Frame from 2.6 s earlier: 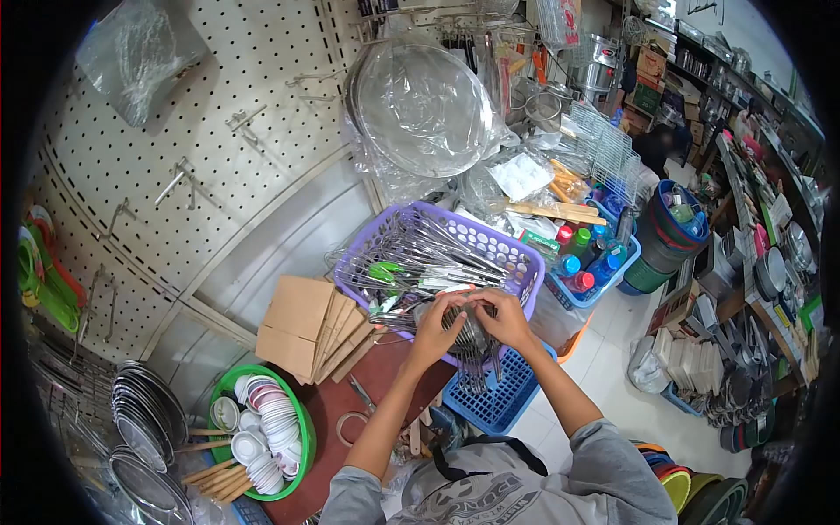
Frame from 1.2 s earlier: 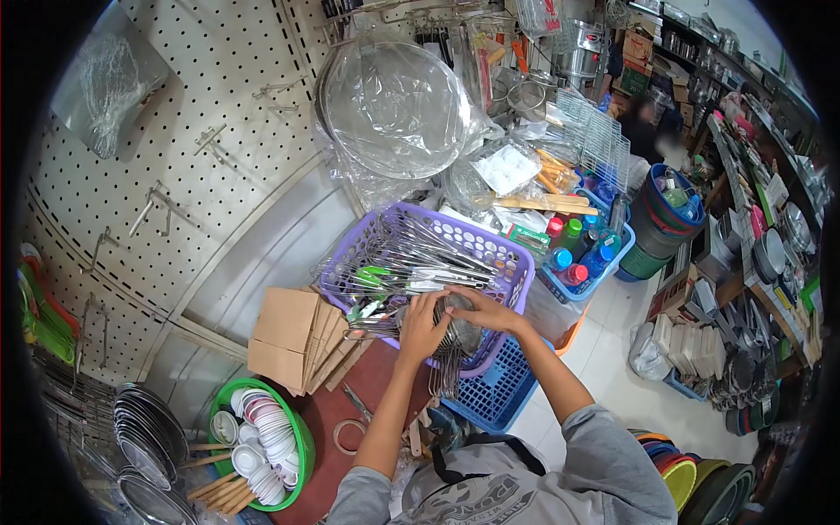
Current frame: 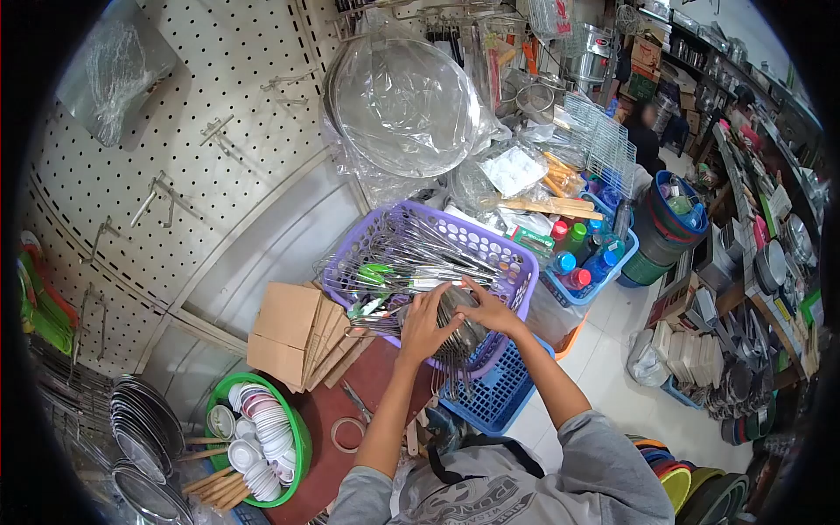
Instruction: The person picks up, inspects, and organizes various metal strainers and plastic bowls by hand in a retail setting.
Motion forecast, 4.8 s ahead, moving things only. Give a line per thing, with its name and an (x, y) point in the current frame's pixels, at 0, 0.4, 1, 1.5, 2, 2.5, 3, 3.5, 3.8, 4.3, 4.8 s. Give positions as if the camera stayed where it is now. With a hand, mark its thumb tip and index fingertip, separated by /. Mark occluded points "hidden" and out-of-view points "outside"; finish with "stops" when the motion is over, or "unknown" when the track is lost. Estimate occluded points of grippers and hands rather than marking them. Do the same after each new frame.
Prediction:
metal mesh strainer with wire handle: (462, 314) (462, 312) (463, 310) (466, 297) (460, 284) (434, 314) (361, 401) (292, 458) (269, 478) (193, 484) (147, 439)
left hand: (461, 318)/(447, 284) (456, 320)/(452, 292) (449, 314)/(438, 302) (438, 306)/(430, 298) (431, 299)/(423, 289) (400, 315)/(397, 292) (325, 393)/(320, 366) (262, 459)/(250, 439) (245, 477)/(232, 458) (147, 452)/(122, 434) (106, 406)/(81, 391)
right hand: (453, 311)/(463, 276) (455, 314)/(459, 288) (471, 333)/(453, 294) (482, 311)/(474, 280) (495, 288)/(476, 264) (461, 303)/(451, 276) (362, 364)/(344, 341) (260, 427)/(250, 413) (211, 439)/(196, 416) (150, 447)/(130, 424) (110, 406)/(82, 385)

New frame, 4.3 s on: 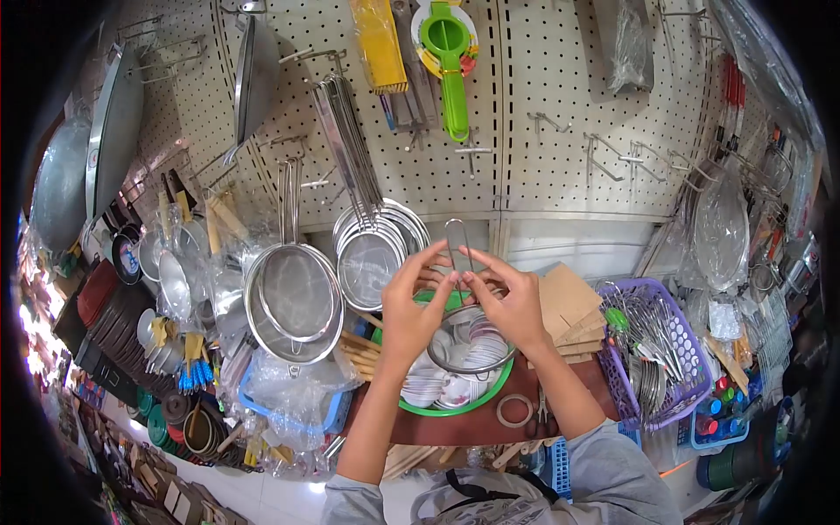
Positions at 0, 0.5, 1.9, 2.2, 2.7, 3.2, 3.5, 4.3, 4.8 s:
metal mesh strainer with wire handle: (470, 340) (466, 275) (471, 245) (470, 235) (466, 227) (459, 226) stops
left hand: (453, 278)/(442, 241) (434, 208)/(417, 171) (426, 176)/(410, 136) (429, 175)/(409, 135) (432, 171)/(406, 133) (437, 180)/(411, 135) (439, 190)/(421, 153) (572, 338)/(575, 332) (653, 384)/(655, 381)
right hand: (465, 278)/(463, 245) (444, 214)/(441, 170) (436, 187)/(432, 144) (439, 186)/(432, 143) (433, 184)/(430, 143) (436, 190)/(431, 145) (440, 210)/(438, 162) (554, 367)/(563, 339) (661, 400)/(665, 388)

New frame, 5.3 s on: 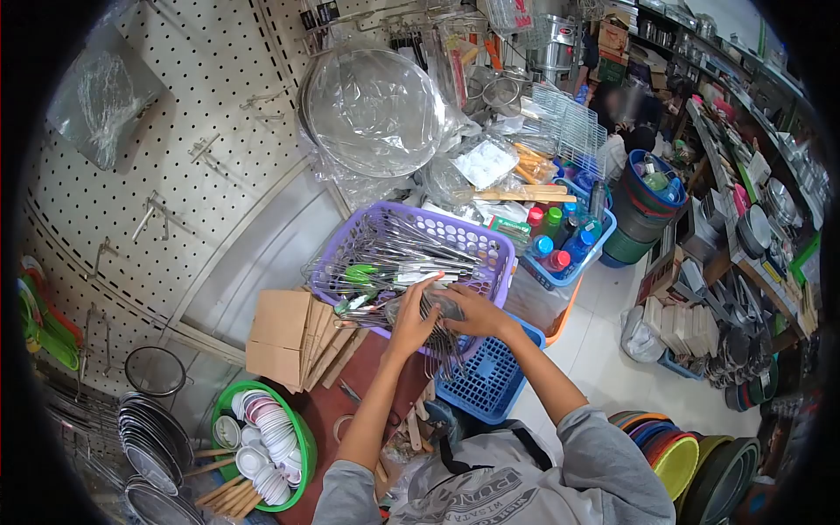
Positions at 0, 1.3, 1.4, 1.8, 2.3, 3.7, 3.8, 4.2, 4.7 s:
metal mesh strainer with wire handle: (445, 310) (446, 309) (445, 304) (434, 272) (403, 286) (287, 462) (270, 461) (187, 438) (156, 400)
left hand: (439, 307)/(434, 276) (435, 306)/(430, 265) (430, 299)/(436, 265) (404, 278)/(410, 258) (370, 288)/(371, 286) (256, 479)/(240, 469) (238, 475)/(205, 467) (124, 440)/(86, 431) (102, 405)/(69, 395)
right hand: (444, 325)/(436, 289) (457, 314)/(436, 288) (453, 311)/(434, 288) (471, 277)/(450, 258) (424, 269)/(412, 245) (225, 460)/(219, 451) (213, 458)/(206, 449) (141, 436)/(126, 421) (113, 402)/(95, 392)

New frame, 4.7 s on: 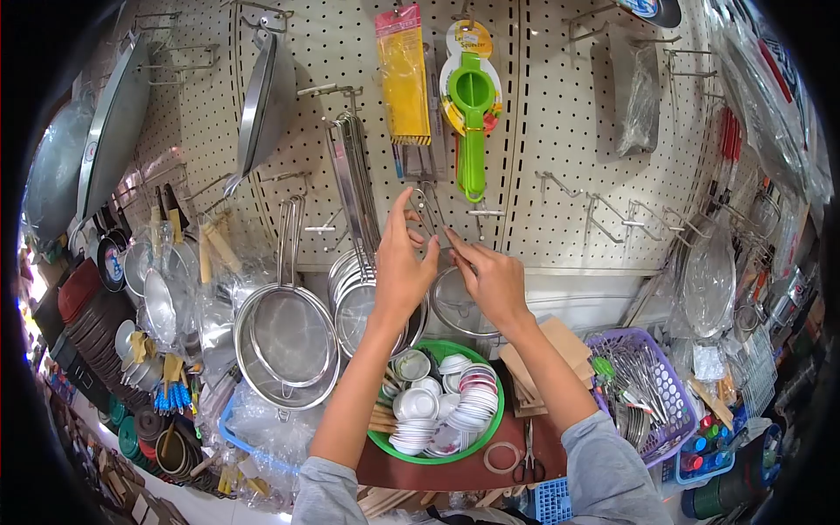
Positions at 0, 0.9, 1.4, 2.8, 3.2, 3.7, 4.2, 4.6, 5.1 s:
metal mesh strainer with wire handle: (471, 301) (465, 281) (466, 278) (459, 276) stops
left hand: (433, 243)/(408, 190) (423, 224)/(417, 174) (426, 220)/(415, 174) (527, 343)/(531, 325) (614, 406)/(617, 398) (640, 434)/(649, 415) (636, 421)/(646, 403) (640, 420)/(653, 401) (640, 423)/(656, 403)
right hand: (453, 258)/(446, 231) (452, 253)/(446, 193) (449, 248)/(442, 192) (518, 363)/(522, 341) (619, 413)/(621, 399) (643, 447)/(649, 432) (634, 439)/(648, 414) (647, 427)/(657, 410) (646, 432)/(655, 415)

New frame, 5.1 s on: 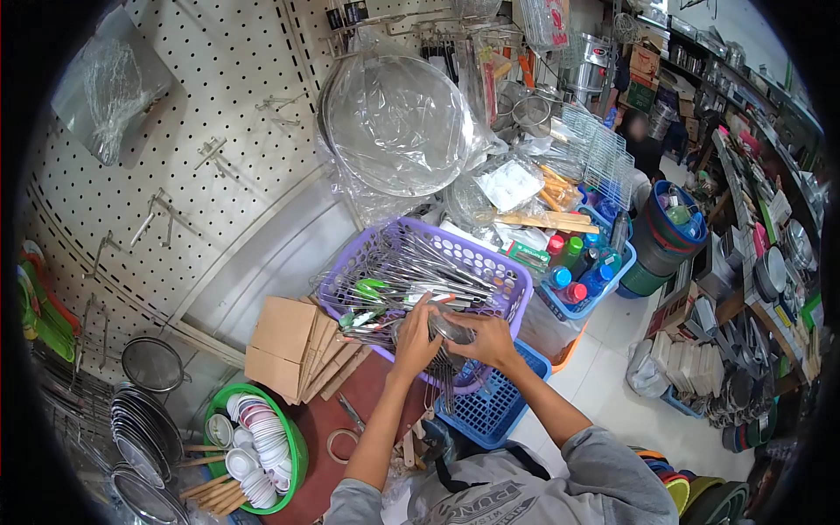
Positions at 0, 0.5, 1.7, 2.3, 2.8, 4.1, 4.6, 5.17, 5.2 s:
metal mesh strainer with wire handle: (451, 328) (451, 304) (415, 353) (312, 447) (272, 491) (147, 397) (148, 374) (153, 364) (153, 364)
left hand: (438, 333)/(438, 302) (422, 310)/(432, 285) (383, 337)/(384, 324) (273, 444)/(270, 430) (239, 499)/(225, 484) (92, 393)/(65, 381) (95, 379)/(67, 360) (102, 364)/(73, 344) (103, 364)/(73, 343)
right hand: (448, 344)/(446, 316) (485, 317)/(473, 292) (431, 330)/(422, 314) (271, 431)/(262, 420) (214, 477)/(195, 464) (109, 394)/(77, 381) (119, 373)/(82, 353) (115, 356)/(84, 338) (114, 355)/(85, 338)

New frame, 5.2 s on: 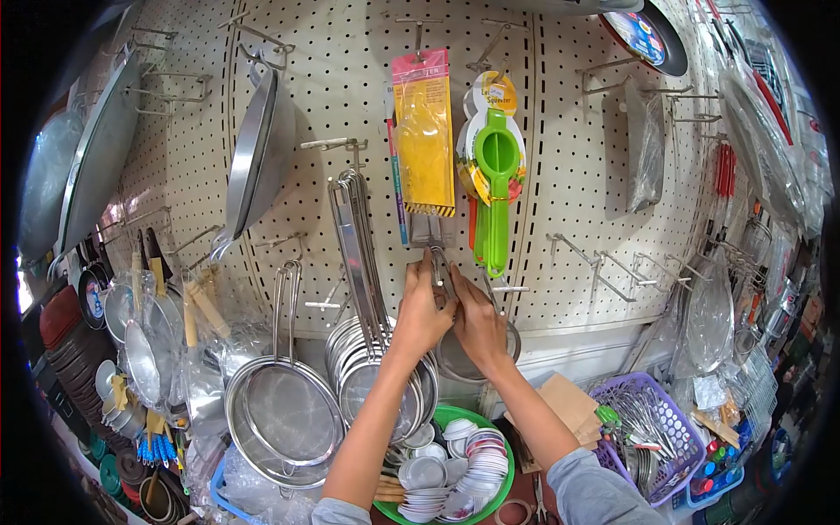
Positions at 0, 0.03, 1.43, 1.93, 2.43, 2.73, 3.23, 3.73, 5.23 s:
metal mesh strainer with wire handle: (645, 468) (645, 468) (645, 468) (645, 468) (645, 468) (651, 463) (658, 459) (672, 442) (510, 512)
left hand: (450, 301)/(424, 248) (450, 301)/(425, 248) (551, 413)/(547, 401) (651, 460)/(652, 457) (651, 461)/(660, 451) (652, 452)/(659, 442) (652, 459)/(662, 449) (661, 434)/(664, 426) (489, 500)/(488, 485)
right hand: (461, 308)/(456, 264) (460, 307)/(455, 264) (529, 426)/(529, 399) (650, 475)/(652, 461) (654, 475)/(664, 460) (648, 470)/(655, 451) (658, 460)/(665, 448) (678, 456)/(686, 437) (515, 480)/(502, 461)

